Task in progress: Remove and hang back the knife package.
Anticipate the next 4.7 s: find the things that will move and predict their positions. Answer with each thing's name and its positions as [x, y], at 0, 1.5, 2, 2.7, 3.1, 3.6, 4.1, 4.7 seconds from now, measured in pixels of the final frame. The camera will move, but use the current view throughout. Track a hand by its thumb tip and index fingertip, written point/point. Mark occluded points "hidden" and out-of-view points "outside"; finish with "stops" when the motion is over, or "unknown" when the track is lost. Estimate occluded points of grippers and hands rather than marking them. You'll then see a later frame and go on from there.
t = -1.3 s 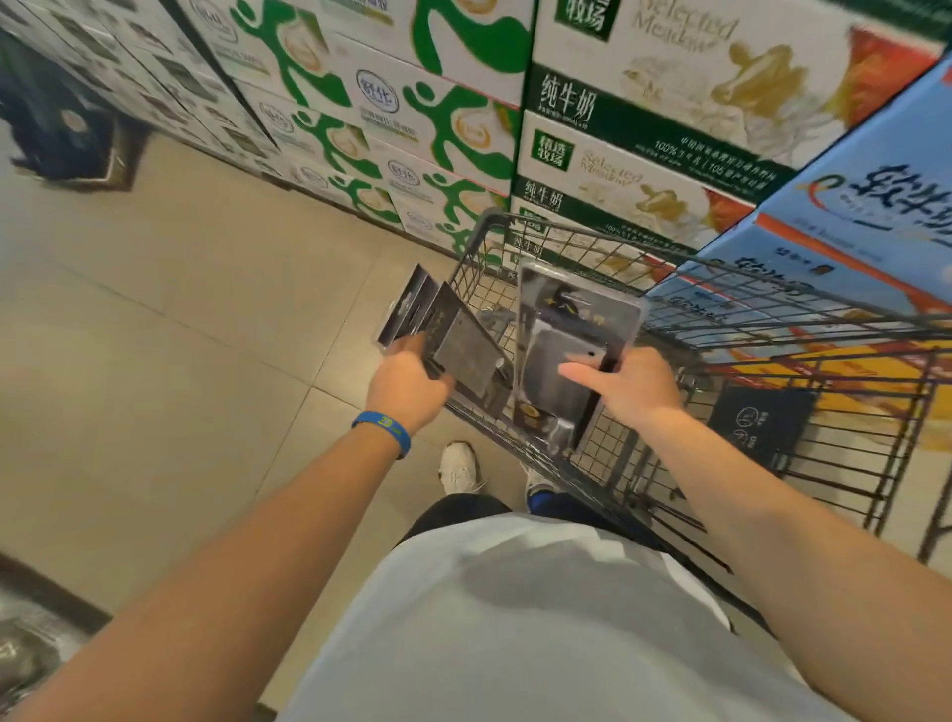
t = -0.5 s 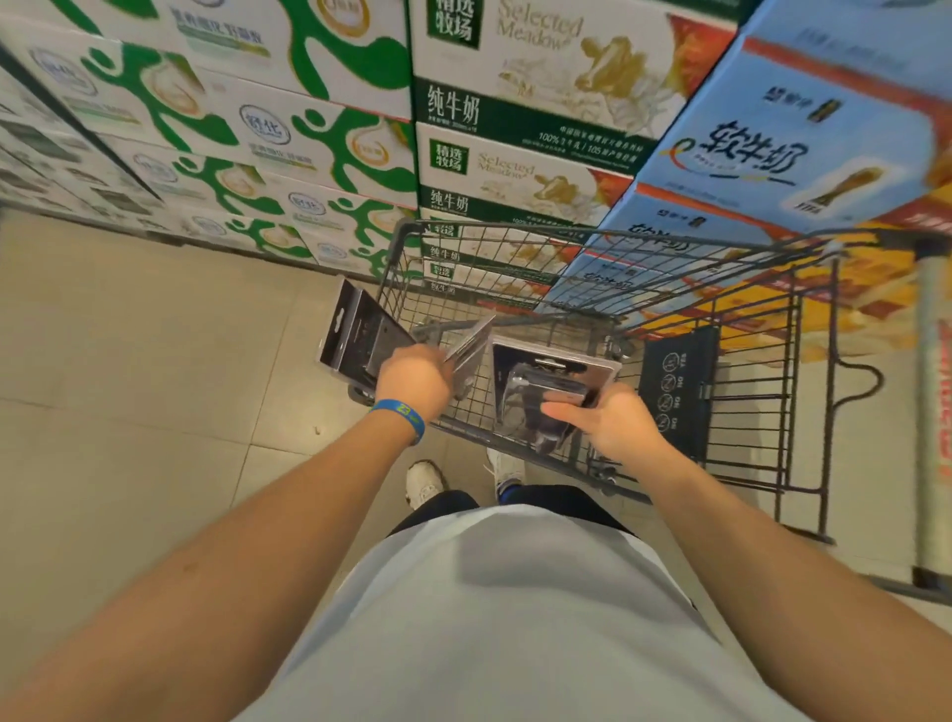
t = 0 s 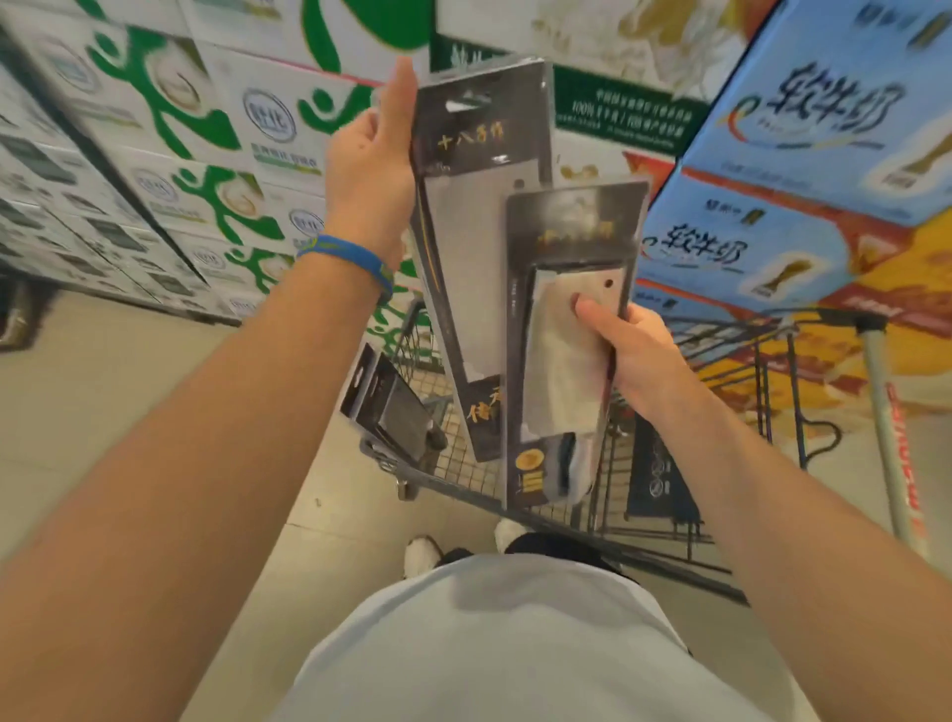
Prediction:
packaged cleaver with steel handle and round gold label: [565, 350] outside hidden hidden hidden hidden hidden hidden
packaged cleaver with black handle and gold characters: [473, 260] outside hidden hidden hidden hidden hidden hidden
right hand: [572, 303]/[561, 307] outside unknown

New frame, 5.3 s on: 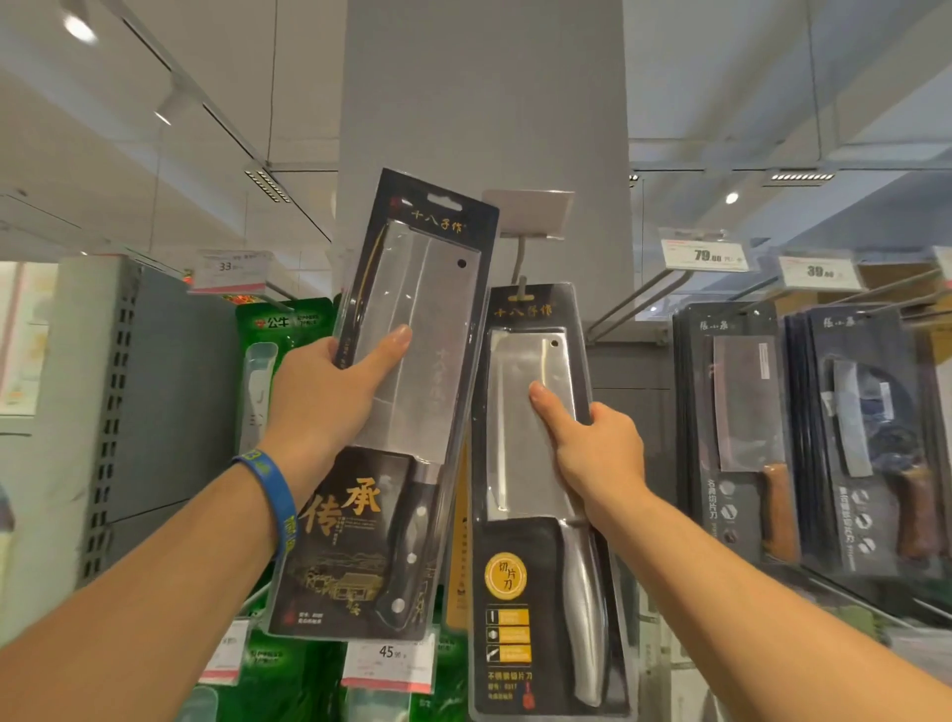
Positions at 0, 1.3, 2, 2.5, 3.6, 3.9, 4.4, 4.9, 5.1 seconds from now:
packaged cleaver with steel handle and round gold label: [538, 499] [521, 476] stops
packaged cleaver with black handle and gold characters: [390, 409] [409, 429] [566, 518] [733, 533] [696, 472] [710, 465] [699, 488] [707, 494] [703, 467]
flip-up price tag marked 79: [704, 255] [704, 255] [704, 255] [704, 255] [722, 235] stops
flip-up price tag marked 89: [528, 211] [528, 216] [523, 242] stops
left hand: [403, 327]/[381, 358] [412, 338]/[391, 378] [595, 446]/[568, 472] [702, 320]/[683, 283] [705, 225]/[700, 219] [702, 223]/[697, 217] [711, 224]/[698, 224] stops
right hand: [539, 381]/[575, 432] [523, 384]/[567, 407] [650, 419]/[612, 452] [782, 424]/[778, 466] [726, 371]/[772, 418] [740, 353]/[787, 406] [735, 376]/[786, 431] [736, 386]/[782, 441] [741, 348]/[775, 406]

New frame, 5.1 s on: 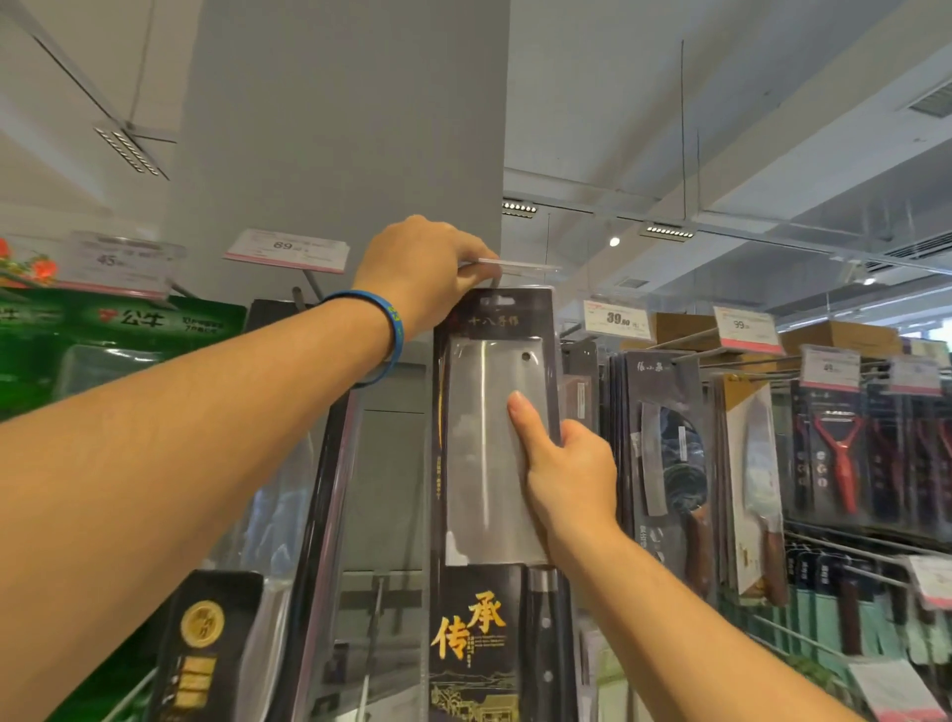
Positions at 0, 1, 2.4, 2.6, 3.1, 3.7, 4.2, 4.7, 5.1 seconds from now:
packaged cleaver with black handle and gold characters: [498, 514] [504, 510] [464, 472] stops
flip-up price tag marked 79: [515, 266] [515, 268] [500, 286] stops
left hand: [501, 251]/[495, 252] [493, 253]/[486, 263] [415, 559]/[428, 549] outside unknown
right hand: [520, 392]/[551, 455] [522, 383]/[535, 441] [537, 556]/[534, 602] outside unknown

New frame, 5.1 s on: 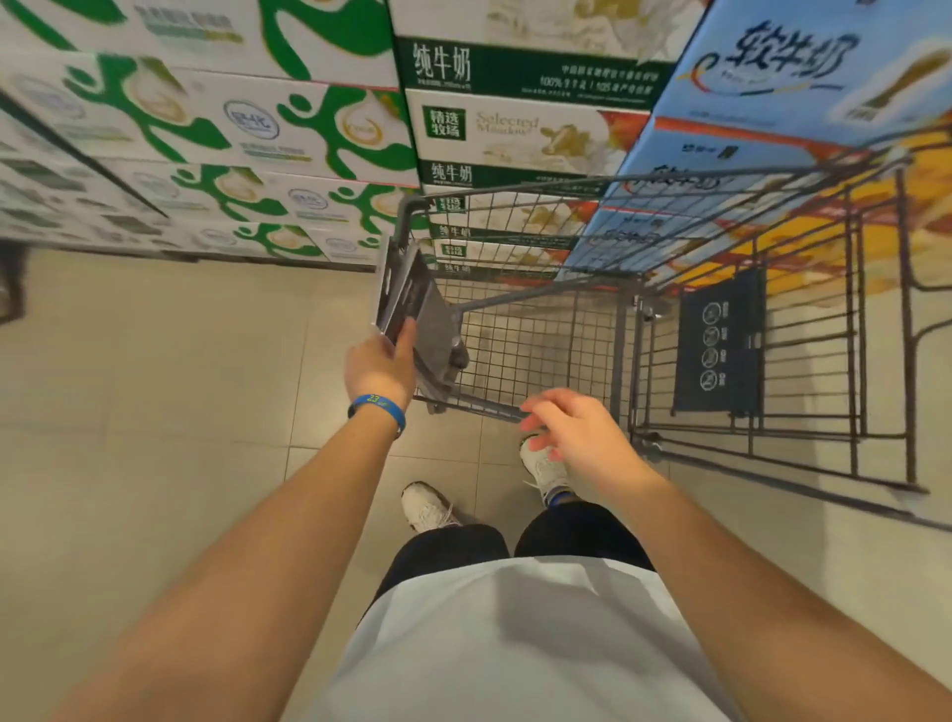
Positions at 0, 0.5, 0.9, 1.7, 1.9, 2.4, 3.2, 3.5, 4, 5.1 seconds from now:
packaged cleaver with black handle and gold characters: [396, 305] [461, 282] [427, 281] [233, 634] outside hidden hidden hidden hidden hidden
packaged cleaver with black handle and gold characters: [428, 327] [563, 236] [582, 271] [431, 427] [319, 681] hidden hidden hidden hidden hidden
left hand: [409, 312]/[401, 369] [511, 116]/[487, 219] [560, 253]/[492, 275] outside outside unknown
right hand: [532, 395]/[523, 401] [588, 306]/[580, 237] [609, 273]/[582, 227] [403, 435]/[451, 411] outside/[359, 625] unknown

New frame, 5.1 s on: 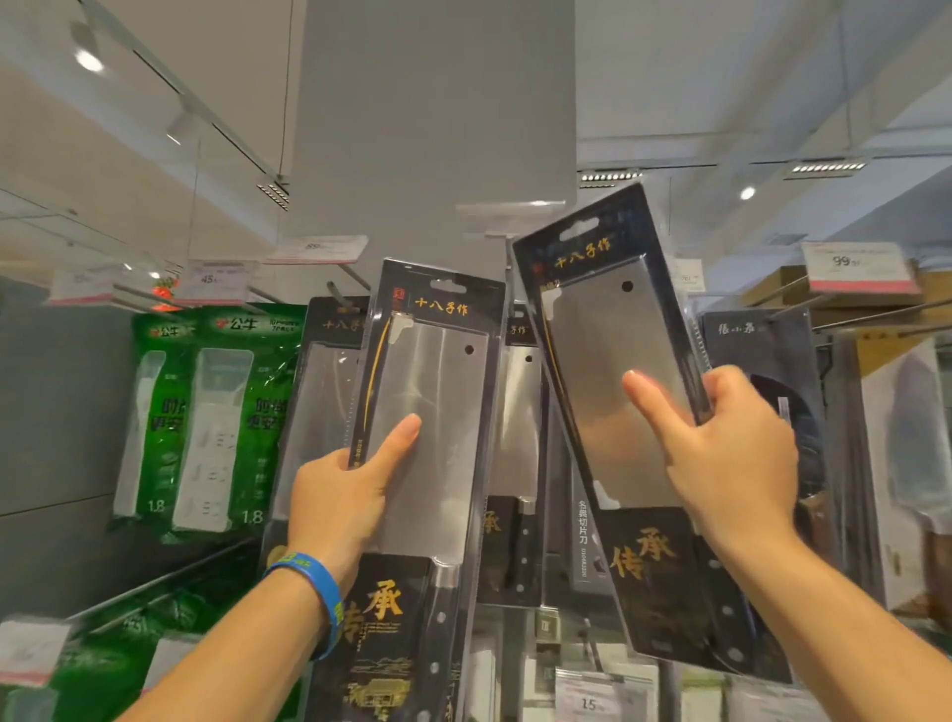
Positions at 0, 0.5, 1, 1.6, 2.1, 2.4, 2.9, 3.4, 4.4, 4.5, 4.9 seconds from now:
packaged cleaver with black handle and gold characters: [416, 499] [455, 483] [438, 478] [443, 473] [432, 474] [447, 479] [443, 475] [445, 473] [437, 474] [437, 472] [460, 477]
packaged cleaver with black handle and gold characters: [640, 439] [647, 402] [623, 404] [634, 415] [623, 409] [629, 422] [627, 427] [613, 426] [596, 436] [604, 436] [611, 433]
flip-up price tag marked 79: [509, 217] [508, 205] [508, 203] [511, 200] [506, 199] [512, 199] [512, 202] [511, 199] [511, 196] [514, 195] [508, 201]
left hand: [412, 421]/[363, 488] [463, 399]/[432, 454] [438, 394]/[421, 442] [455, 392]/[406, 443] [432, 393]/[405, 442] [466, 399]/[412, 458] [450, 396]/[408, 450] [460, 395]/[411, 446] [450, 388]/[427, 451] [451, 386]/[428, 448] [469, 395]/[454, 449]
right hand: [632, 374]/[695, 421] [645, 327]/[694, 380] [618, 323]/[678, 384] [632, 335]/[691, 396] [626, 326]/[682, 395] [631, 335]/[683, 403] [630, 335]/[678, 405] [625, 337]/[677, 407] [603, 342]/[655, 408] [610, 341]/[664, 403] [614, 338]/[677, 399]

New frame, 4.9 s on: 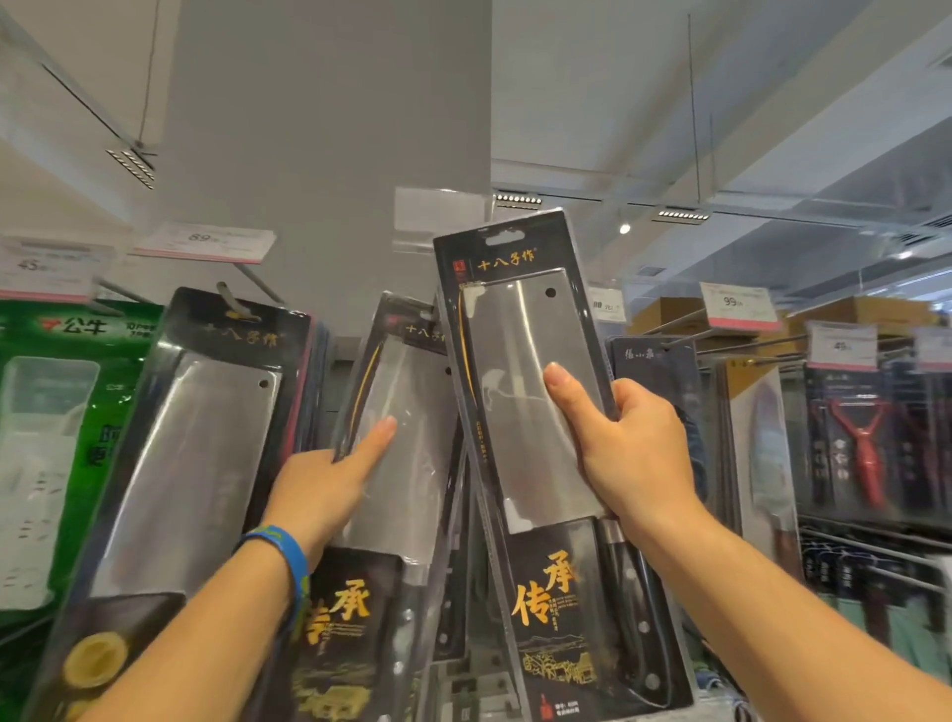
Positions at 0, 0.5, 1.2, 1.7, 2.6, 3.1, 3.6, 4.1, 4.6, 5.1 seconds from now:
packaged cleaver with black handle and gold characters: [550, 464] [548, 488] [478, 543] [442, 534] [467, 538] [441, 535] [453, 530] [463, 522] [440, 534] [431, 514]
flip-up price tag marked 79: [440, 211] [440, 226] [459, 246] [462, 249] [459, 263] [465, 263] [465, 258] [462, 249] [468, 250] [465, 273]
left hand: [393, 421]/[372, 481] [418, 403]/[366, 371] [440, 246]/[442, 242] [435, 246]/[439, 245] [433, 263]/[440, 248] [432, 266]/[439, 250] [433, 264]/[438, 247] [431, 256]/[440, 244] [434, 254]/[441, 244] [417, 287]/[437, 254]
right hand: [556, 366]/[612, 428] [560, 393]/[597, 452] [494, 459]/[550, 518] [458, 430]/[517, 498] [482, 424]/[541, 494] [447, 428]/[510, 496] [459, 420]/[504, 490] [469, 401]/[512, 466] [448, 415]/[482, 461] [436, 429]/[481, 453]

